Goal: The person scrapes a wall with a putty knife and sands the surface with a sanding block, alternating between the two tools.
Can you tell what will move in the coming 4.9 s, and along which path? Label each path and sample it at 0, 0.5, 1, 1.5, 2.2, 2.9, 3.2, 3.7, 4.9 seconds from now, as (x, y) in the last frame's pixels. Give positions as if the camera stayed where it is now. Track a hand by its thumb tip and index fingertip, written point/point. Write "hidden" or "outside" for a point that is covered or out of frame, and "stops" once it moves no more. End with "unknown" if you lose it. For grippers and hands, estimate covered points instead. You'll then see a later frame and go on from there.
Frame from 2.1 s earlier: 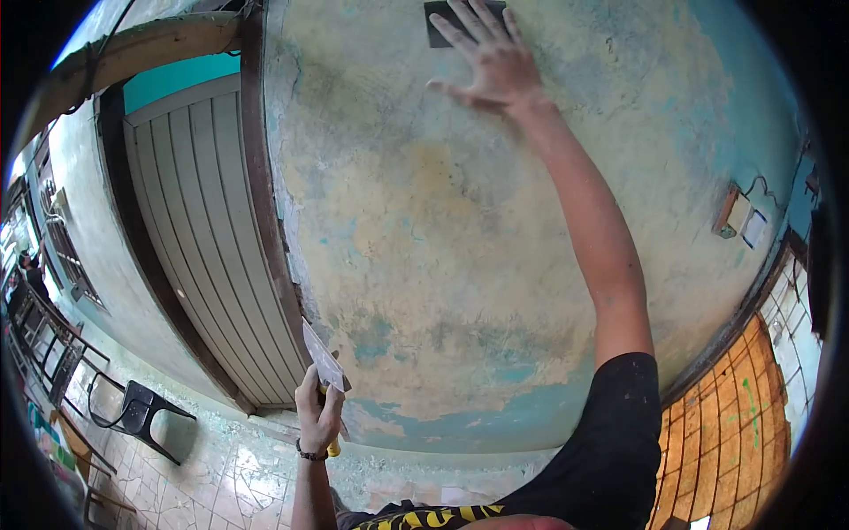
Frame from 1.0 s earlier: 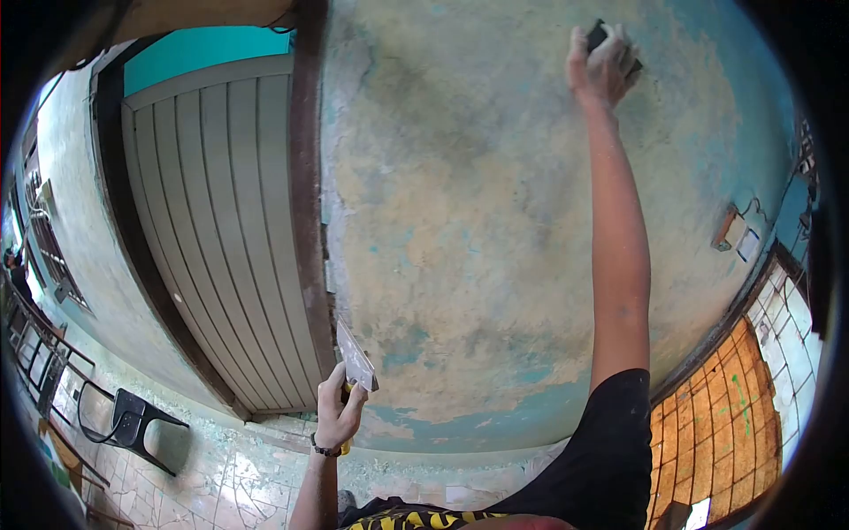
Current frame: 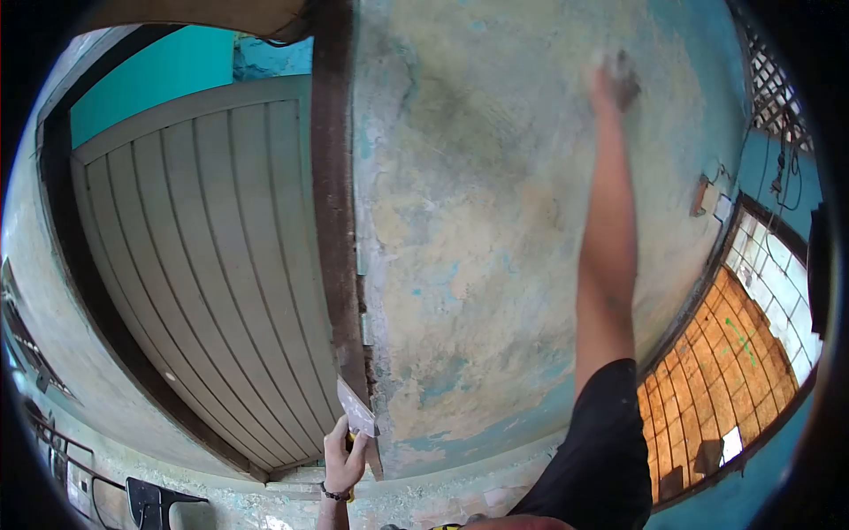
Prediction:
putty knife with yellow handle: (356, 419) (410, 420) (460, 392) (510, 399) (477, 442) (375, 464) (348, 411) (306, 415) (380, 414)
black sanding block: (621, 82) (643, 110) (567, 132) (641, 168) (645, 245) (604, 298) (428, 315) (538, 269) (458, 366)
left hand: (366, 431)/(365, 422) (420, 430)/(418, 421) (467, 391)/(455, 370) (519, 398)/(505, 381) (488, 436)/(470, 418) (389, 467)/(377, 451) (363, 416)/(348, 394) (321, 418)/(313, 396) (394, 417)/(379, 393)
right hand: (588, 50)/(610, 42) (608, 93)/(616, 81) (559, 159)/(548, 125) (623, 176)/(635, 156) (628, 235)/(640, 221) (587, 287)/(603, 278) (404, 334)/(401, 311) (505, 260)/(527, 239) (436, 374)/(432, 360)

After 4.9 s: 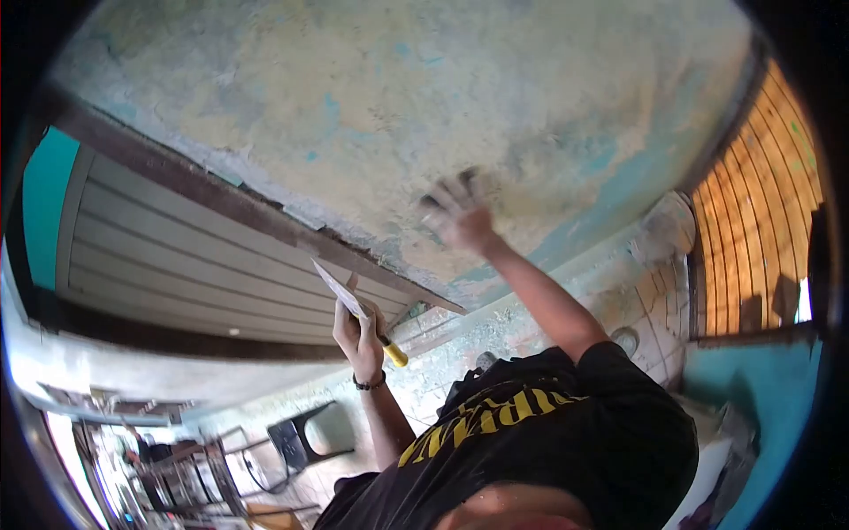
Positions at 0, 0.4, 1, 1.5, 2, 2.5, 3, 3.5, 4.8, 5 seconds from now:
putty knife with yellow handle: (354, 306) (404, 282) (403, 254) (366, 196) (330, 168) (354, 165) (367, 164) (375, 176) (368, 200) (328, 210)
black sanding block: (452, 196) (376, 22) (587, 97) stops
left hand: (368, 305)/(349, 279) (422, 279)/(396, 256) (420, 257)/(399, 253) (379, 200)/(348, 192) (351, 176)/(314, 161) (378, 174)/(342, 153) (392, 171)/(354, 151) (392, 177)/(353, 156) (381, 202)/(322, 204) (343, 208)/(306, 219)
right hand: (429, 216)/(414, 202) (363, 70)/(333, 30) (557, 111)/(561, 83) (558, 111)/(567, 78) stops

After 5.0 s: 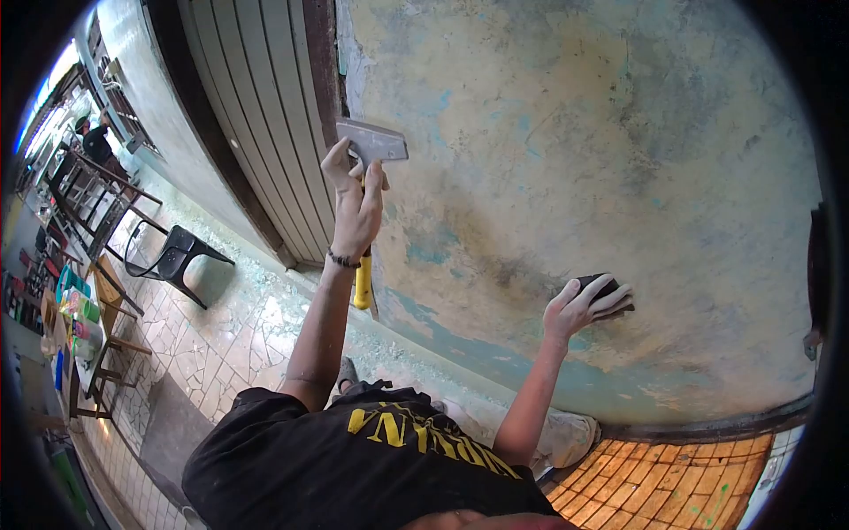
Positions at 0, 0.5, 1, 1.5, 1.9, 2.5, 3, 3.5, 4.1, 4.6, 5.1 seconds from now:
putty knife with yellow handle: (367, 155) (373, 140) (368, 136) (371, 195) (294, 231) (352, 227) (397, 254) (545, 313) (578, 338) (660, 361) (708, 385)
black sanding block: (602, 295) (601, 296) (601, 295) (594, 294) (556, 160) (568, 231) (718, 333) (698, 344) (618, 347) (709, 393) (718, 380)
left hand: (376, 165)/(351, 144) (381, 148)/(378, 136) (374, 144)/(372, 134) (369, 205)/(369, 183) (295, 239)/(295, 221) (349, 229)/(355, 211) (391, 262)/(396, 240) (541, 320)/(545, 296) (569, 348)/(581, 321) (668, 364)/(655, 344) (717, 392)/(700, 380)
right hand: (577, 280)/(610, 270) (578, 281)/(612, 272) (577, 280)/(612, 270) (576, 277)/(614, 273) (500, 138)/(551, 119) (518, 222)/(538, 200) (708, 321)/(731, 318) (687, 328)/(708, 333) (605, 336)/(622, 337) (714, 389)/(719, 393) (713, 373)/(728, 368)

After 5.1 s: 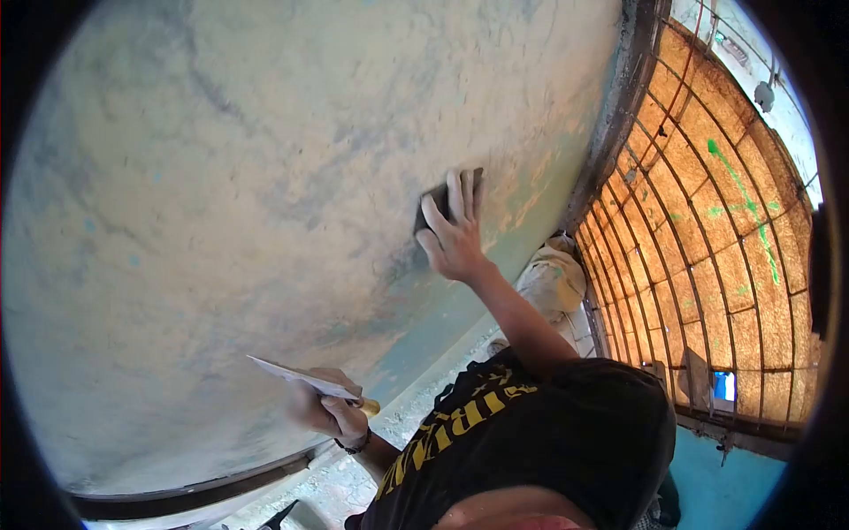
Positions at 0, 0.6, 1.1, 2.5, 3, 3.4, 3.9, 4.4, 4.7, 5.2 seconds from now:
putty knife with yellow handle: (325, 387) (317, 383) (327, 388) (333, 390) (371, 396) (393, 414) (433, 383) (541, 239) (562, 229) (568, 208)
black sanding block: (450, 201) (550, 27) (508, 79) outside outside outside outside outside outside outside
left hand: (322, 402)/(327, 379) (322, 399)/(307, 378) (333, 405)/(318, 388) (335, 405)/(311, 383) (373, 409)/(346, 382) (402, 430)/(376, 412) (439, 393)/(417, 377) (560, 254)/(525, 241) (577, 245)/(549, 230) (578, 226)/(555, 204)
right hand: (430, 213)/(437, 170) (529, 44)/(541, 8) (502, 85)/(507, 38) outside outside outside outside outside outside outside

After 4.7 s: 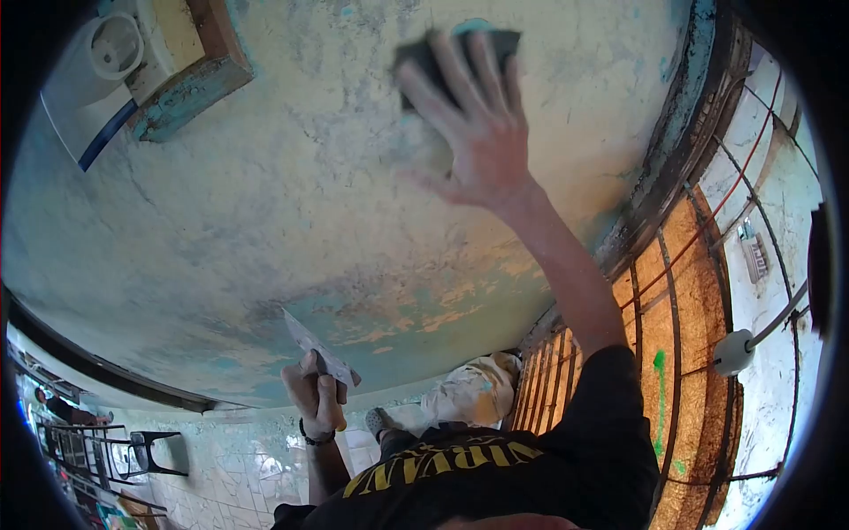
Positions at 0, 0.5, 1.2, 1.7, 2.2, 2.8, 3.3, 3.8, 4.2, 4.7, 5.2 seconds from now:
putty knife with yellow handle: (322, 360) (342, 349) (315, 356) (309, 367) (297, 377) (296, 372) (288, 366) (301, 364) (287, 365) (290, 387) (288, 392)
black sanding block: (456, 69) (474, 66) (520, 54) (500, 62) (498, 59) (503, 63) (502, 63) (530, 60) (419, 92) (422, 100) (473, 69)
left hand: (322, 379)/(312, 355) (341, 367)/(329, 340) (314, 370)/(303, 345) (310, 380)/(292, 355) (299, 388)/(285, 366) (298, 383)/(287, 358) (291, 378)/(283, 358) (297, 379)/(300, 356) (284, 380)/(294, 365) (289, 401)/(299, 385) (286, 404)/(294, 385)
right hand: (430, 108)/(456, 29) (419, 126)/(456, 46) (422, 125)/(462, 41) (421, 120)/(453, 44) (430, 111)/(462, 34) (423, 107)/(466, 29) (413, 103)/(465, 23) (437, 93)/(496, 24) (394, 130)/(436, 43) (411, 136)/(432, 66) (417, 128)/(452, 49)

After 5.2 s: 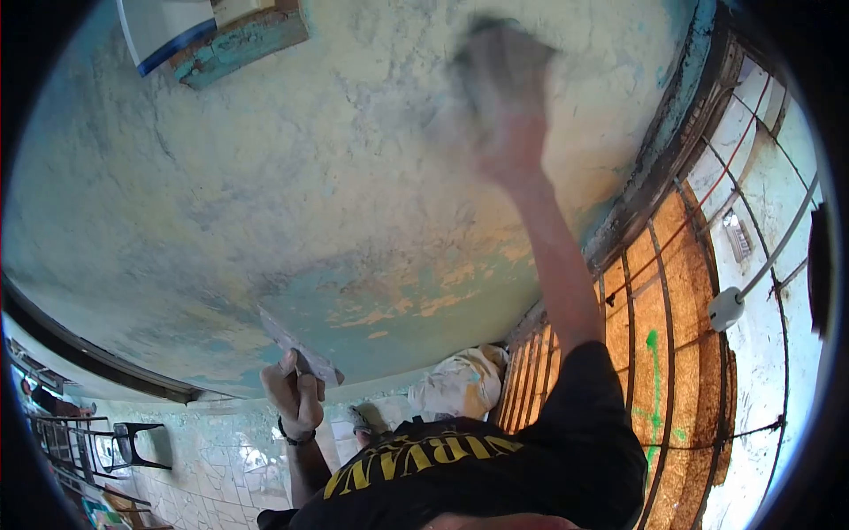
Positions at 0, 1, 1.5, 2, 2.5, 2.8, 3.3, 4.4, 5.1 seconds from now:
putty knife with yellow handle: (302, 359) (311, 349) (307, 346) (303, 350) (294, 352) (289, 353) (296, 341) (305, 347) (382, 299)
black sanding block: (504, 60) (562, 45) (555, 32) (559, 35) (548, 51) (564, 79) (592, 69) (463, 92) (525, 109)
left hand: (300, 371)/(307, 353) (311, 364)/(301, 337) (306, 361)/(295, 334) (302, 365)/(292, 340) (291, 363)/(291, 347) (288, 362)/(280, 343) (295, 354)/(288, 337) (308, 368)/(296, 347) (381, 320)/(371, 287)
right hand: (450, 105)/(487, 41) (472, 80)/(495, 33) (482, 65)/(500, 19) (500, 64)/(522, 22) (460, 91)/(480, 39) (495, 84)/(524, 51) (508, 94)/(544, 48) (450, 109)/(482, 53) (482, 131)/(514, 93)

